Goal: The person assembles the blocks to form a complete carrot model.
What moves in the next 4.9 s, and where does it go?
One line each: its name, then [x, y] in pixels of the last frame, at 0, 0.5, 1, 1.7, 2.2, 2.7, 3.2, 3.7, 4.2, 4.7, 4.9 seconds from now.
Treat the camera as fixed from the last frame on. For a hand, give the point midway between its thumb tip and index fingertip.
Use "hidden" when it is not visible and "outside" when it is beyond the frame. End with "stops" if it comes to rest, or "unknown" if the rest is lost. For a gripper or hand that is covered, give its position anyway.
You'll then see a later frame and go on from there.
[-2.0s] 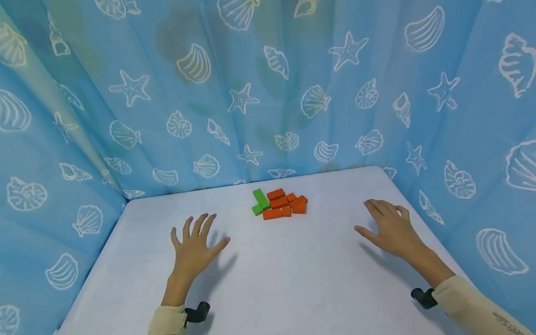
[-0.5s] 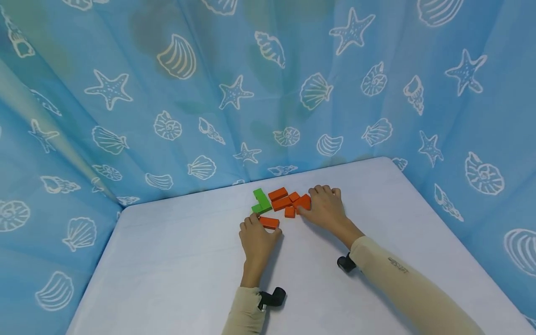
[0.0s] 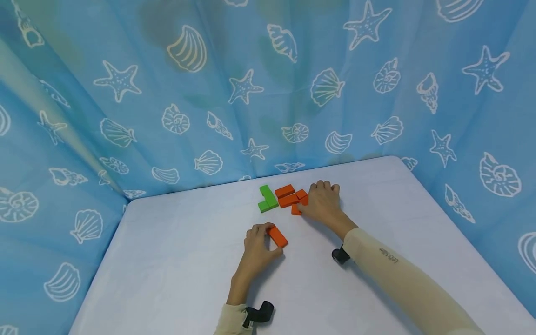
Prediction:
orange rectangular block: [278, 237] [276, 251] stops
orange rectangular block: [305, 200] [309, 196] [306, 223] [291, 247] stops
orange rectangular block: [288, 200] [288, 200] [288, 200] [288, 200] [288, 200] [288, 200] [286, 199] [285, 203] [287, 204] [291, 213] [291, 220]
left hand: [281, 234] [279, 248] stops
right hand: [309, 199] [311, 197] [308, 222] [293, 245] [291, 246] [293, 203] [291, 199] [289, 200] [288, 202] [292, 213] [293, 219]

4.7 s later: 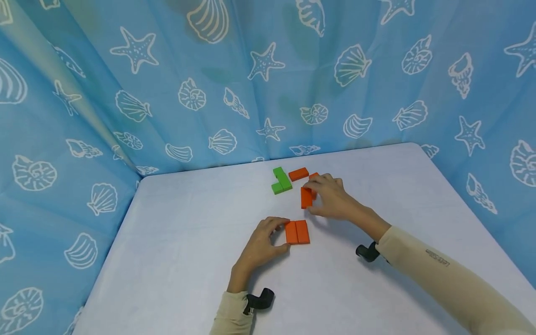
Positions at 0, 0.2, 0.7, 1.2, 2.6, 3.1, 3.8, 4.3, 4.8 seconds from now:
orange rectangular block: [307, 197] [307, 204] [314, 220] [316, 229] stops
small orange square block: [311, 193] [311, 193] [311, 193] [311, 193] [312, 194] [318, 204] [329, 230] [330, 248] [315, 258]
right hand: [308, 197] [309, 204] [314, 220] [315, 228] [313, 193] [320, 205] [332, 231] [332, 248] [318, 258]

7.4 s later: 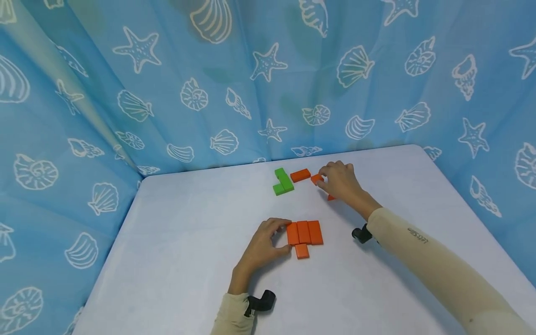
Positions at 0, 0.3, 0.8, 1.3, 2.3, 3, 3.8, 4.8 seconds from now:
small orange square block: [317, 179] [316, 179] [310, 194] [314, 208] [336, 236] [321, 255] [312, 251] [314, 252]
right hand: [320, 179] [318, 181] [314, 198] [318, 210] [340, 239] [326, 255] [318, 252] [321, 217]

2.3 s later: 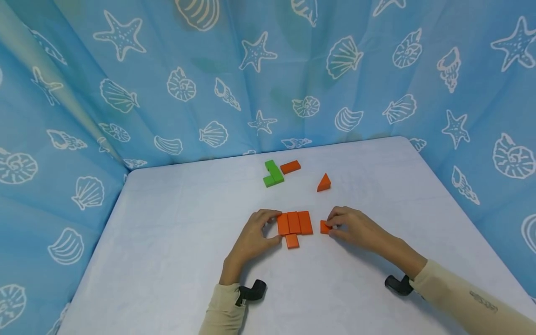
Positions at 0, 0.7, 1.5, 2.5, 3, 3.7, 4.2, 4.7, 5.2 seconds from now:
orange rectangular block: [291, 167] [291, 167] [291, 167] [291, 167] [291, 168] [292, 182] [297, 196] [315, 207] [332, 219]
small orange square block: [326, 227] [311, 245] [302, 242] stops
right hand: [329, 229] [315, 245] [308, 242] [311, 208] [302, 169] [298, 182] [305, 196] [324, 207] [343, 219]

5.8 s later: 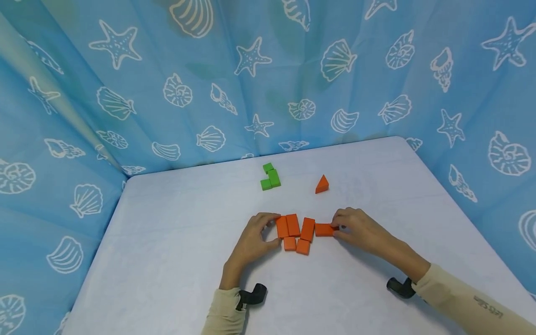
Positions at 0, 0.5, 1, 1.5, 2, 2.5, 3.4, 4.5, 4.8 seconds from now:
orange rectangular block: [325, 230] [321, 227] [316, 269] [299, 259] [298, 254] stops
orange triangular block: [322, 185] [322, 185] [322, 185] [322, 185] [322, 185] [322, 185] [322, 188] [325, 261] [314, 268]
right hand: [334, 229] [331, 227] [327, 266] [310, 258] [309, 252] [315, 224] [327, 185] [330, 259] [317, 266]

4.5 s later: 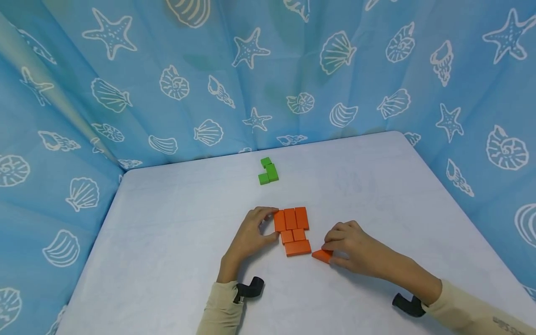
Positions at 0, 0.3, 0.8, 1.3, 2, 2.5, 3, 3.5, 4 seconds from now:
orange triangular block: [322, 255] [311, 262] [299, 258] stops
green rectangular block: [272, 172] [272, 172] [272, 172] [272, 172] [279, 179] [285, 194] [289, 202] stops
right hand: [328, 253] [315, 260] [305, 256] [295, 203] [281, 175] [286, 191] [289, 200] [281, 180] [267, 182]

